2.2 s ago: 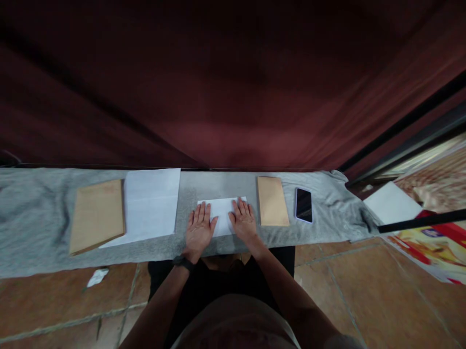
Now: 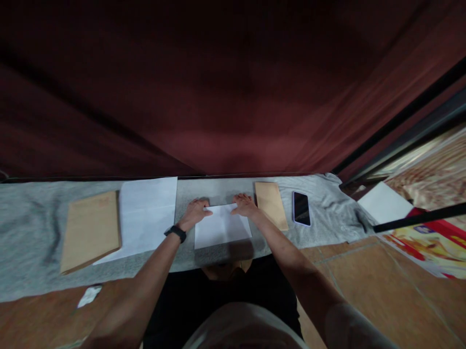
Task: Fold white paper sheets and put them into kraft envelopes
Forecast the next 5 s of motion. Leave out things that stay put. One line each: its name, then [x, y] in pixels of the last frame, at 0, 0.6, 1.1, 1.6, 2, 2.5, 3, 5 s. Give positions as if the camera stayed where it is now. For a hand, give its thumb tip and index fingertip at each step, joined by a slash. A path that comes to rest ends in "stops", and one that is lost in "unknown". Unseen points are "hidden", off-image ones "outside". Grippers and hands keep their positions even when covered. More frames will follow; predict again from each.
folded white paper sheet: [222, 225] [222, 200] [220, 225] [220, 226] [220, 225] [220, 226] stops
left hand: [211, 213]/[208, 211] [205, 211]/[205, 211] [202, 245]/[214, 234] [213, 225]/[217, 217] [218, 223]/[215, 210] [208, 229]/[200, 215] [208, 229]/[199, 215] unknown
right hand: [233, 213]/[233, 205] [243, 202]/[238, 202] [242, 239]/[234, 234] [219, 223]/[219, 211] [225, 219]/[227, 208] [235, 216]/[237, 205] [228, 216]/[227, 206] [226, 214]/[223, 205]

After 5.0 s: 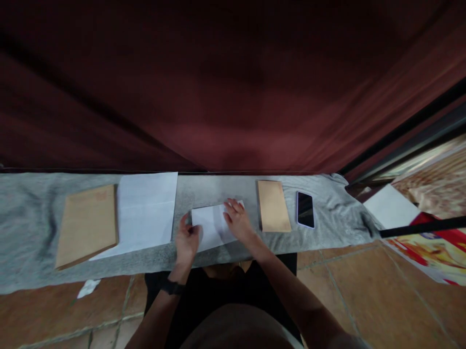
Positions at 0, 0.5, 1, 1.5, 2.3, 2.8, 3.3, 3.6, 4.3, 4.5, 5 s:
folded white paper sheet: [217, 225] [220, 226] [218, 225] [221, 226] [223, 202] [221, 224] stops
right hand: [227, 213]/[224, 203] [226, 221]/[224, 209] [234, 218]/[236, 205] [236, 209]/[233, 200] [251, 213]/[243, 211] [244, 230]/[236, 227] [230, 229]/[227, 214] [233, 223]/[230, 212] [230, 220]/[231, 207] [234, 221]/[236, 208] [238, 223]/[241, 209]

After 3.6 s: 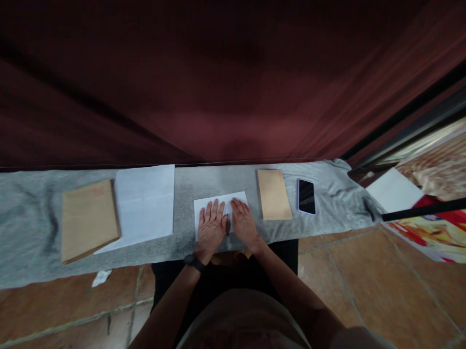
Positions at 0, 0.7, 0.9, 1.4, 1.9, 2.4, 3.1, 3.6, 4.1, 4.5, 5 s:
left hand: [225, 218]/[223, 204] [215, 217]/[208, 204] [212, 220]/[203, 205] [228, 225]/[227, 210] [226, 233]/[226, 217] [216, 236]/[213, 219] [215, 235]/[211, 219] [225, 228]/[224, 214] [220, 218]/[221, 205] [217, 217]/[213, 203] [219, 218]/[217, 204]
right hand: [234, 213]/[230, 202] [230, 210]/[231, 197] [234, 211]/[235, 198] [238, 212]/[240, 199] [227, 215]/[226, 203] [233, 217]/[233, 203] [233, 217]/[234, 204] [234, 217]/[233, 204] [227, 214]/[225, 202] [229, 215]/[229, 202] [232, 215]/[233, 201]

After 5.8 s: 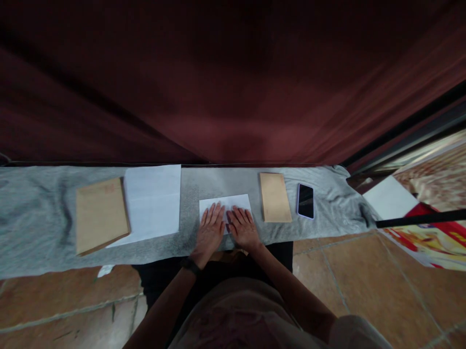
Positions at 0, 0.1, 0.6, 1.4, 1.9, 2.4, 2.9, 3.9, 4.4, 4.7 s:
folded white paper sheet: [225, 214] [225, 215] [225, 215] [225, 214] [225, 215] [226, 214] [232, 185] [228, 211] stops
left hand: [223, 222]/[224, 209] [227, 220]/[229, 207] [214, 218]/[211, 205] [214, 219]/[206, 204] [213, 219]/[205, 205] [213, 219]/[205, 205] [200, 219]/[195, 205] [243, 210]/[246, 200] [235, 197]/[236, 187] [222, 202]/[222, 190]
right hand: [230, 226]/[228, 214] [230, 226]/[229, 213] [237, 217]/[238, 205] [242, 211]/[245, 199] [248, 209]/[248, 204] [245, 208]/[246, 206] [249, 194]/[244, 192] [233, 244]/[227, 232] stops

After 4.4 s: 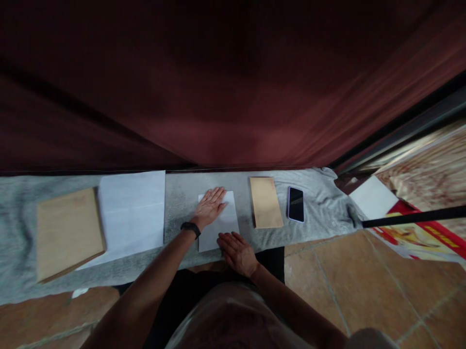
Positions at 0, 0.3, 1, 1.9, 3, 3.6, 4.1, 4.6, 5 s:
left hand: [225, 204]/[226, 193] [211, 210]/[211, 197] [218, 246]/[219, 229] [208, 249]/[213, 235] [208, 252]/[208, 244] [202, 246]/[203, 247] [201, 247]/[207, 243] [203, 235]/[203, 236] [201, 225]/[201, 228]
right hand: [224, 254]/[216, 242] [224, 254]/[217, 242] [216, 227]/[214, 215] [233, 241]/[231, 226] [238, 237]/[233, 236] [238, 235]/[236, 237] [235, 238]/[229, 236] [234, 228]/[232, 226] [233, 221]/[233, 214]

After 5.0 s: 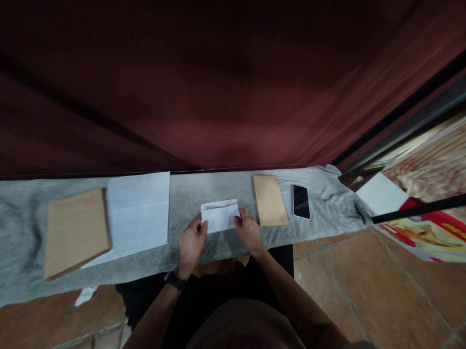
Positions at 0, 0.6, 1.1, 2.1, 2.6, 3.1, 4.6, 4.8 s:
left hand: [205, 223]/[205, 226] [206, 218]/[201, 220] [205, 215]/[201, 220] [205, 215]/[201, 220] [205, 215]/[201, 218] [206, 215]/[201, 217] [209, 215]/[205, 214] [224, 218]/[223, 207]
right hand: [236, 219]/[237, 212] [236, 213]/[238, 204] [235, 211]/[237, 203] [235, 212]/[234, 204] stops

